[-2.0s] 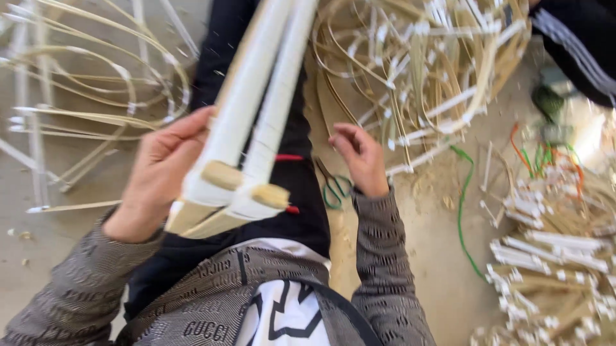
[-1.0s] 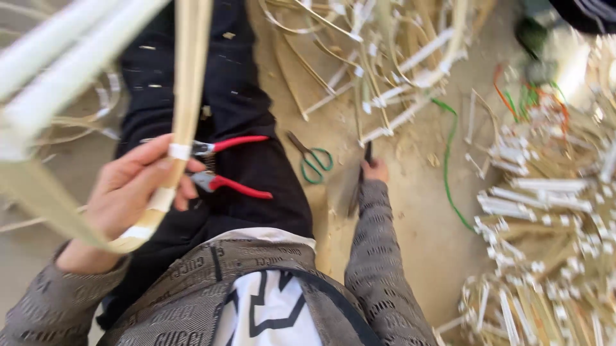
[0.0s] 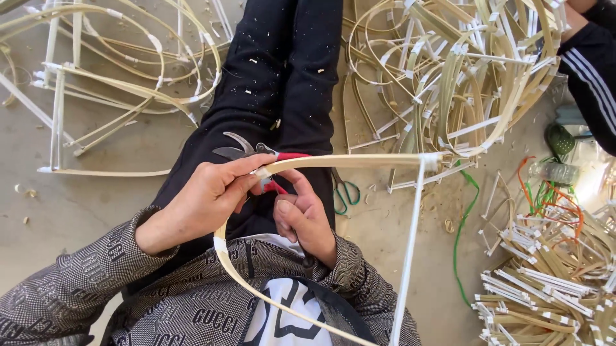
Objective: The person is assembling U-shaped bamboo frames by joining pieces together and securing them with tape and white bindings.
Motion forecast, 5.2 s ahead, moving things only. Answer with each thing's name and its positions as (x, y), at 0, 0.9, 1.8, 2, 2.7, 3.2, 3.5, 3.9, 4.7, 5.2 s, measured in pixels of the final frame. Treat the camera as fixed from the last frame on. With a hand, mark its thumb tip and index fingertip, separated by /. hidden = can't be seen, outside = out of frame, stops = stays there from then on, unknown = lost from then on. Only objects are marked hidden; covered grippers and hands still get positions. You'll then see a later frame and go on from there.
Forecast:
U-shaped bamboo frame with white crossbar: (322, 235) (318, 234) (302, 173) (298, 172) (293, 166) (287, 164) (287, 167) (282, 165) (320, 180) (343, 219)
dark carving knife: (338, 202) (279, 194) (267, 187) (262, 197) hidden hidden hidden hidden hidden (284, 207)
left hand: (250, 178)/(273, 155) (248, 182)/(271, 159) (245, 175)/(260, 153) (243, 181)/(255, 167) (238, 182)/(251, 171) (234, 184)/(245, 177) (234, 188)/(242, 180) (235, 188)/(245, 182) (253, 194)/(273, 187) (254, 199)/(275, 185)
right hand: (282, 203)/(279, 170) (278, 203)/(275, 172) (260, 196)/(277, 165) (254, 208)/(267, 172) (267, 220)/(264, 196) (259, 209)/(254, 181) (259, 216)/(253, 184) (261, 214)/(256, 181) (274, 219)/(268, 187) (282, 219)/(278, 182)

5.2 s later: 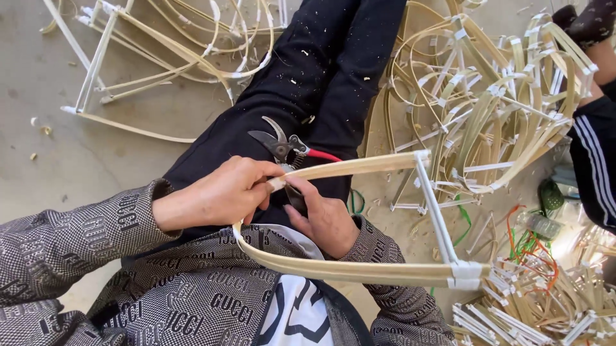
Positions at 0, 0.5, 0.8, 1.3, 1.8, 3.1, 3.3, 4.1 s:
U-shaped bamboo frame with white crossbar: (351, 221) (350, 219) (352, 204) (336, 198) (278, 150) (256, 256) (258, 262) (269, 276)
dark carving knife: (295, 199) (290, 204) (282, 205) (274, 200) (320, 212) (276, 231) (270, 233) (270, 230)
left hand: (269, 185)/(290, 177) (266, 185)/(287, 173) (268, 178)/(283, 168) (258, 188)/(272, 180) (238, 184)/(248, 177) (251, 206)/(269, 210) (252, 206)/(263, 219) (254, 220)/(268, 226)
right hand: (287, 212)/(294, 174) (280, 214)/(292, 177) (276, 213)/(285, 178) (265, 200)/(269, 178) (327, 179)/(311, 177) (273, 222)/(269, 197) (267, 226)/(265, 202) (271, 234)/(269, 221)

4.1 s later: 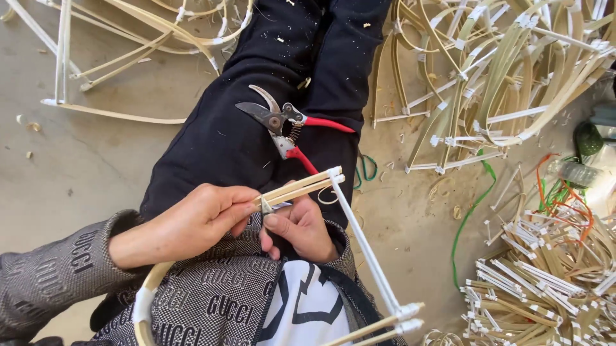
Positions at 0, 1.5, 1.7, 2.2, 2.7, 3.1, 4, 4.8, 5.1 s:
U-shaped bamboo frame with white crossbar: (269, 264) (250, 278) (226, 283) (225, 285) (218, 289) (246, 244) (268, 170) (308, 89) (327, 122)
dark carving knife: (271, 211) (270, 220) (280, 214) (269, 234) (280, 221) hidden hidden hidden hidden
left hand: (252, 206)/(269, 210) (229, 226)/(241, 231) (206, 241)/(218, 247) (209, 240)/(222, 242) (195, 245)/(194, 257) (216, 199)/(238, 179) (253, 162)/(269, 141) (241, 86)/(249, 33) (296, 169)/(313, 117)
right hand: (273, 217)/(271, 201) (274, 223)/(276, 208) (281, 218)/(281, 205) (269, 228)/(269, 214) (283, 220)/(276, 202) (289, 203)/(298, 166) (323, 160)/(327, 120) (356, 165)/(371, 145) (361, 137)/(355, 116)

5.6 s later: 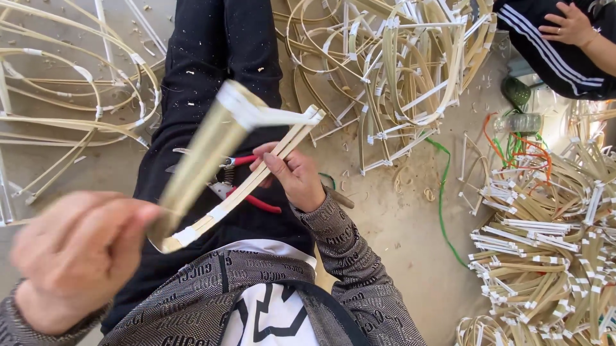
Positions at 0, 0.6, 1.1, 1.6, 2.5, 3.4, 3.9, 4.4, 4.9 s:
U-shaped bamboo frame with white crossbar: (231, 168) (151, 255) (161, 285) (177, 288) (146, 253) (389, 23) stops
U-shaped bamboo frame with white crossbar: (58, 154) (58, 154) (58, 154) (58, 154) (58, 154) (61, 151) outside (170, 156) (238, 149)
red-handled pruning shears: (223, 175) (223, 175) (238, 167) (244, 200) (255, 178) (223, 192) (229, 184) (254, 144) (273, 152)
left hand: (143, 221)/(139, 214) (199, 182)/(211, 151) (186, 192)/(199, 170) (203, 198)/(215, 178) (145, 171)/(156, 152) (37, 113)/(35, 113) outside (132, 304)/(150, 281) (208, 273)/(221, 234)
right hand: (269, 158)/(257, 162) (198, 214)/(190, 212) (250, 181)/(237, 145) (258, 217)/(243, 172) (241, 191)/(249, 164) (267, 190)/(268, 154) (247, 211)/(236, 158) (229, 174)/(228, 138) (224, 156)/(237, 140)

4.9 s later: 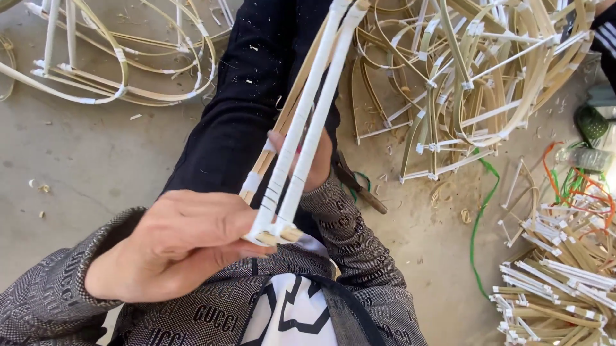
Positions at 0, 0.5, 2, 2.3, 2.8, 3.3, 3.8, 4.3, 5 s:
U-shaped bamboo frame with white crossbar: (294, 135) (218, 83) (201, 247) (211, 256) (204, 263) (199, 264) (214, 221) (236, 241) (201, 287)
red-handled pruning shears: (324, 144) (345, 158) (328, 160) (291, 169) (287, 175) (284, 181) (305, 150) (314, 146) (264, 146)
left hand: (252, 256)/(276, 222) (96, 73)/(45, 11) (203, 137)/(223, 113) (225, 153)/(248, 133) (240, 164)/(262, 148) (243, 169)/(261, 154) (199, 141)/(219, 116) (226, 224)/(263, 200) (254, 196)/(269, 185)
right hand: (271, 138)/(287, 124) (296, 161)/(314, 138) (301, 166)/(320, 127) (282, 179)/(295, 134) (282, 185)/(295, 138) (277, 188)/(288, 146) (288, 160)/(294, 147) (278, 162)/(282, 139) (276, 174)/(278, 126)

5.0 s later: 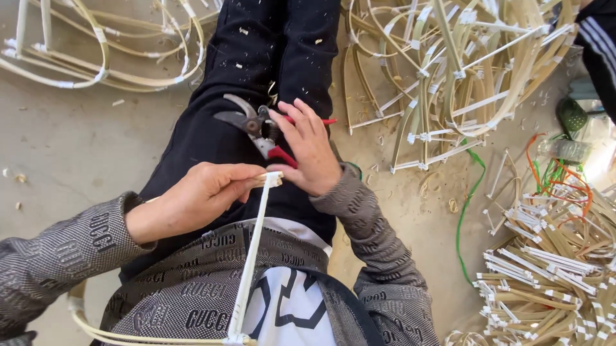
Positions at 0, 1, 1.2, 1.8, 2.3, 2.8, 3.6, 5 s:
U-shaped bamboo frame with white crossbar: (197, 274) (200, 288) (181, 263) (179, 263) (195, 271) (171, 121) (282, 109) (289, 181)
red-handled pruning shears: (265, 132) (268, 124) (268, 124) (290, 173) (287, 174) (287, 138) (276, 158) (276, 158)
left hand: (254, 183)/(269, 172) (257, 202)/(263, 198) (239, 175)/(256, 151) (233, 169)/(248, 150) (243, 177)/(260, 157) (87, 54)/(96, 23) (242, 146)/(258, 111) (248, 179)/(265, 150)
right hand: (276, 162)/(280, 111) (274, 195)/(273, 193) (278, 162)/(288, 102) (296, 186)/(291, 146) (284, 178)/(284, 154) (278, 167)/(307, 107) (381, 143)/(347, 140) (350, 198)/(349, 171)

